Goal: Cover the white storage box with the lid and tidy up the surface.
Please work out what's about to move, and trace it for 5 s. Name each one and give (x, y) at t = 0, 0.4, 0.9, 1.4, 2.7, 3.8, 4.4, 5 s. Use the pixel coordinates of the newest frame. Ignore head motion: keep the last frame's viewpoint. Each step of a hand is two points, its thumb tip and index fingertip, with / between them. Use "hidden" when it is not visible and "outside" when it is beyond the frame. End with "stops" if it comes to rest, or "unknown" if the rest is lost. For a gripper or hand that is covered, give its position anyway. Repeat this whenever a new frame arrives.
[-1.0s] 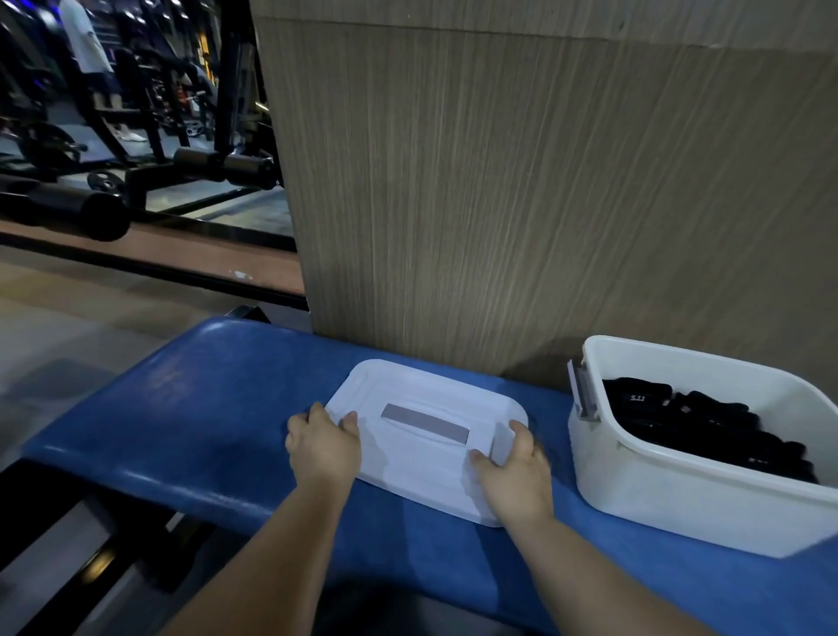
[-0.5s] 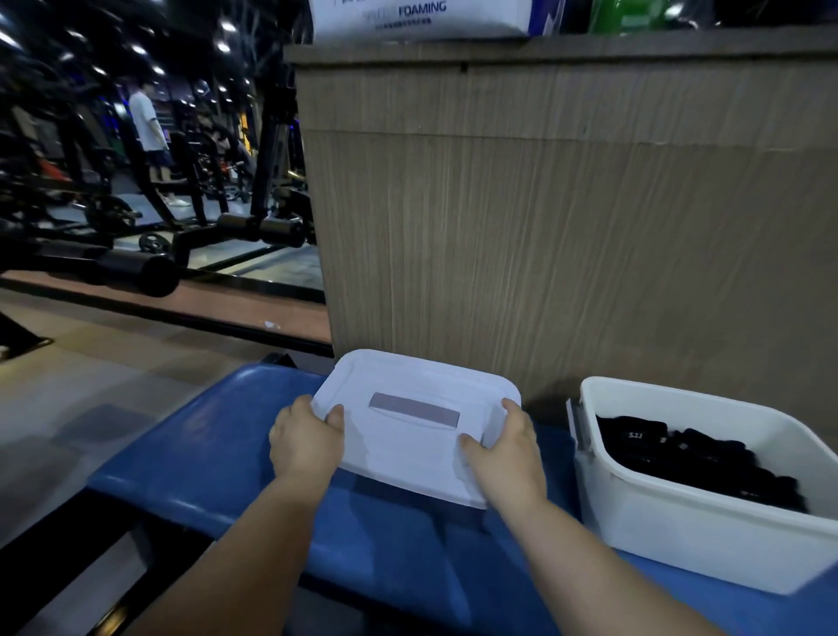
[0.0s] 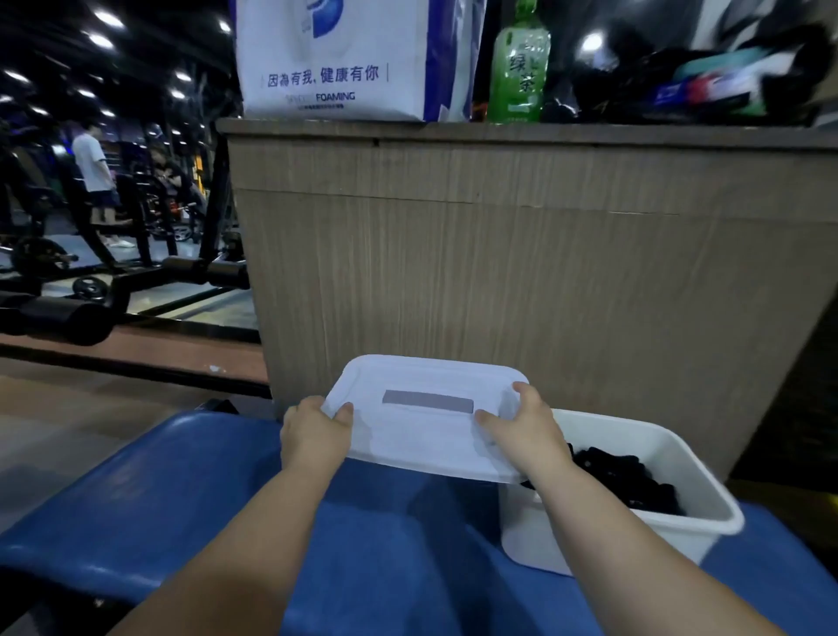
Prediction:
white lid with grey handle: (427, 413) (549, 434) (606, 455) (605, 458) (602, 462) stops
left hand: (342, 403)/(326, 408) (458, 425)/(442, 443) (523, 443)/(503, 453) (530, 444)/(503, 445) (511, 438)/(511, 435) (524, 445)/(508, 441) (524, 442)/(508, 432) (525, 442)/(510, 433)
right hand: (481, 404)/(516, 379) (596, 431)/(625, 403) (654, 452)/(676, 427) (649, 461)/(673, 435) (672, 449)/(675, 450) (694, 465)/(682, 446) (691, 466)/(700, 453) (688, 465)/(715, 490)

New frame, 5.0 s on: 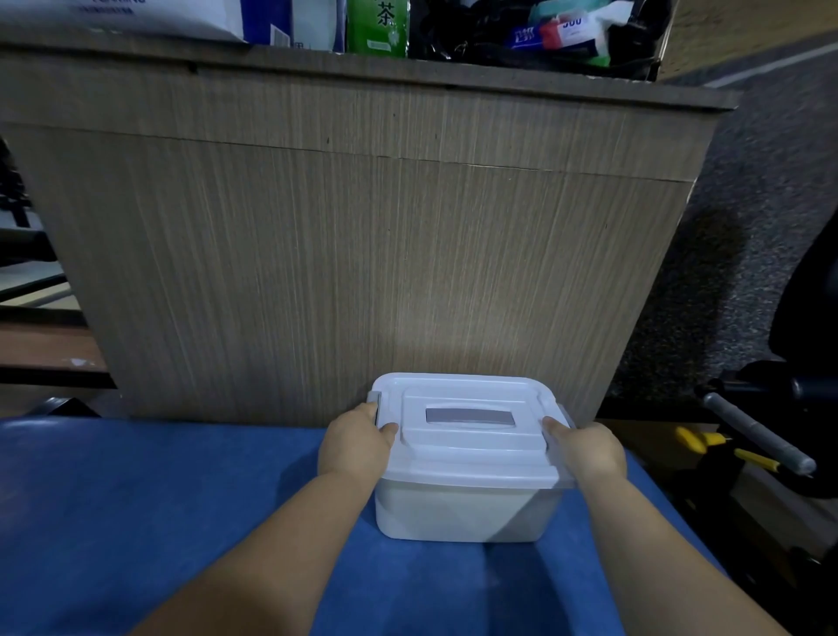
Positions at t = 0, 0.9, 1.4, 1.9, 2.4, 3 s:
white lid with grey handle: (470, 428) (482, 428) (553, 428) (562, 417) (562, 415) (558, 424)
white storage box: (466, 505) (475, 505) (551, 502) (562, 484) stops
left hand: (388, 415)/(377, 407) (402, 416)/(388, 402) (488, 418)/(460, 391) (504, 405)/(477, 380) (509, 406)/(492, 380) (555, 410)/(545, 381)
right hand: (546, 418)/(571, 438) (566, 433)/(580, 433) (627, 427)/(645, 420) (631, 410)/(648, 404) (624, 410)/(630, 392) (592, 406)/(605, 384)

